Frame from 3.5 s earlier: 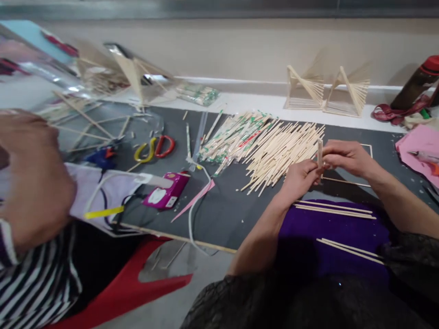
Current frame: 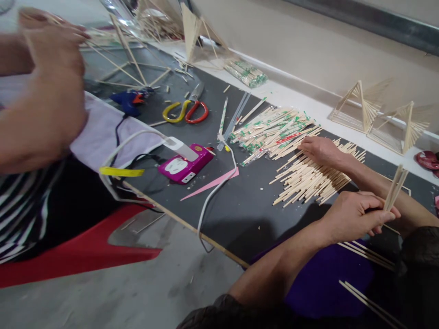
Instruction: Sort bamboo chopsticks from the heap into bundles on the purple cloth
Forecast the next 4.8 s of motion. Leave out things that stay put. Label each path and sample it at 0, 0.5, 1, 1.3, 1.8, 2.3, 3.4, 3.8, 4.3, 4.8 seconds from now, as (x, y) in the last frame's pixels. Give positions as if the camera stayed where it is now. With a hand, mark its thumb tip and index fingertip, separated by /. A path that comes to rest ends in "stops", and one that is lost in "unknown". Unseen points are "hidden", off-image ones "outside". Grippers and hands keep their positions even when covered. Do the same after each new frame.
small bundle of bamboo chopsticks: (393, 192) (393, 194) (394, 194) (395, 195) (396, 196) (396, 194) (352, 176) (355, 181) (353, 182) (352, 183)
left hand: (397, 218)/(404, 220) (395, 219)/(401, 225) (396, 219)/(402, 222) (397, 221)/(403, 224) (396, 221)/(402, 225) (398, 220)/(404, 223) (358, 187)/(352, 196) (359, 193)/(348, 202) stops
right hand: (304, 151)/(300, 154) (307, 170)/(308, 168) (305, 167)/(304, 161) (311, 171)/(308, 165) (313, 172)/(312, 169) (311, 151)/(306, 154) (364, 188)/(362, 193) (361, 188)/(355, 193) (359, 190)/(354, 194) (358, 192)/(351, 194)

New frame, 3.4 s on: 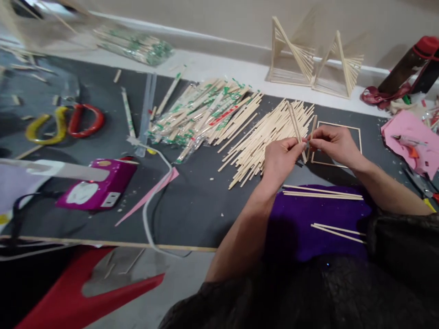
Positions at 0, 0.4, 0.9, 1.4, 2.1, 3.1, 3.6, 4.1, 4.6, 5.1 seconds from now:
small bundle of bamboo chopsticks: (298, 133) (302, 137) (301, 139) (301, 141) (304, 139) (335, 146) (340, 150) (341, 152) (345, 149) (346, 149)
left hand: (305, 143)/(304, 154) (308, 148)/(302, 160) (306, 151)/(300, 162) (307, 151)/(303, 160) (306, 149)/(304, 160) (335, 162)/(335, 169) (338, 166)/(338, 174) (338, 168)/(341, 171) stops
right hand: (309, 141)/(311, 146) (308, 143)/(306, 149) (309, 145)/(306, 150) (309, 148)/(303, 152) (314, 142)/(311, 145) (266, 127)/(268, 131) (271, 128)/(275, 133) (264, 141)/(268, 143) (256, 142)/(261, 138) (259, 143)/(261, 137)

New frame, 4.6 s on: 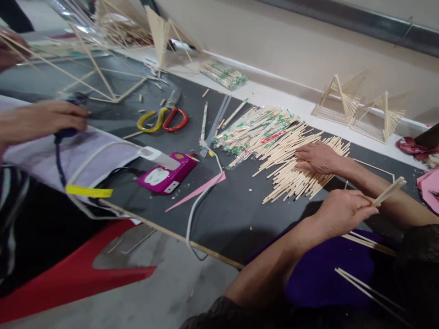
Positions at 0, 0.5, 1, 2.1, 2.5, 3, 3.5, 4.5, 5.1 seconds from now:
small bundle of bamboo chopsticks: (385, 194) (387, 195) (384, 193) (388, 193) (386, 193) (383, 189) (379, 188) (376, 185) (329, 158)
left hand: (379, 210)/(379, 215) (380, 211)/(379, 213) (379, 210)/(378, 213) (380, 210)/(379, 216) (379, 211)/(374, 219) (378, 208)/(375, 216) (376, 206)/(374, 216) (374, 203)/(373, 216) (340, 165)/(340, 168)
right hand: (295, 166)/(297, 161) (297, 167)/(298, 161) (292, 168)/(291, 160) (318, 130)/(311, 130) (318, 138)/(315, 141) (320, 139)/(318, 142) (318, 145)/(322, 147) (315, 132)/(312, 135) (345, 167)/(346, 171)

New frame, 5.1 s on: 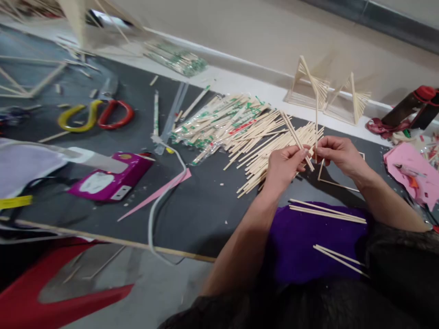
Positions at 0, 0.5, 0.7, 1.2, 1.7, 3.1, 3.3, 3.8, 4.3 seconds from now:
small bundle of bamboo chopsticks: (299, 143) (305, 153) (305, 155) (310, 161) (312, 159) (323, 159) (325, 159) (318, 156) (315, 156)
left hand: (309, 149)/(312, 152) (314, 162)/(312, 167) (314, 165)/(311, 170) (315, 168)/(308, 180) (311, 170)/(309, 178) (314, 172)/(310, 180) (315, 171)/(311, 179) (310, 172)/(309, 180) (314, 168)/(313, 174)
right hand: (314, 150)/(317, 155) (312, 171)/(311, 175) (309, 172)/(308, 175) (315, 168)/(313, 170) (316, 160)/(317, 169) (323, 165)/(320, 172) (322, 164)/(320, 170) (318, 160)/(318, 170) (315, 156)/(319, 167)

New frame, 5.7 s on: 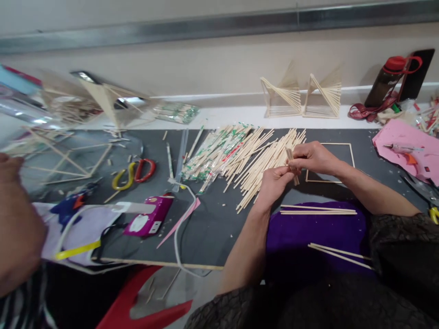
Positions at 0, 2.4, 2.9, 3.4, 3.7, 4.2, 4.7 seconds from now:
small bundle of bamboo chopsticks: (292, 165) (312, 165) stops
left hand: (295, 173)/(300, 174) (312, 177)/(318, 176) (313, 179)/(319, 178) stops

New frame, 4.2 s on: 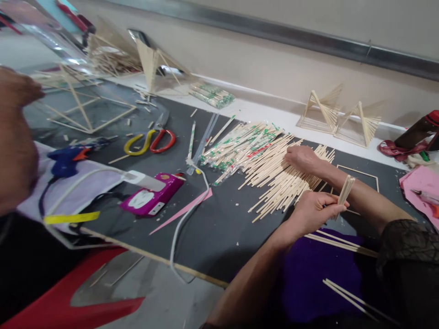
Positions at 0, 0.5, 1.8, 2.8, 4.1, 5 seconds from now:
small bundle of bamboo chopsticks: (344, 194) (348, 194) (350, 196) (352, 197) (362, 200) (365, 212)
left hand: (346, 208)/(348, 206) (349, 209)/(352, 210) (349, 209)/(351, 209) (351, 212)/(354, 214) (357, 216)/(361, 215) (360, 225)/(363, 226)
right hand: (291, 160)/(291, 162) (306, 146)/(302, 147) (302, 176)/(301, 175) (309, 154)/(308, 159) (319, 160)/(312, 156) (319, 182)/(311, 180)

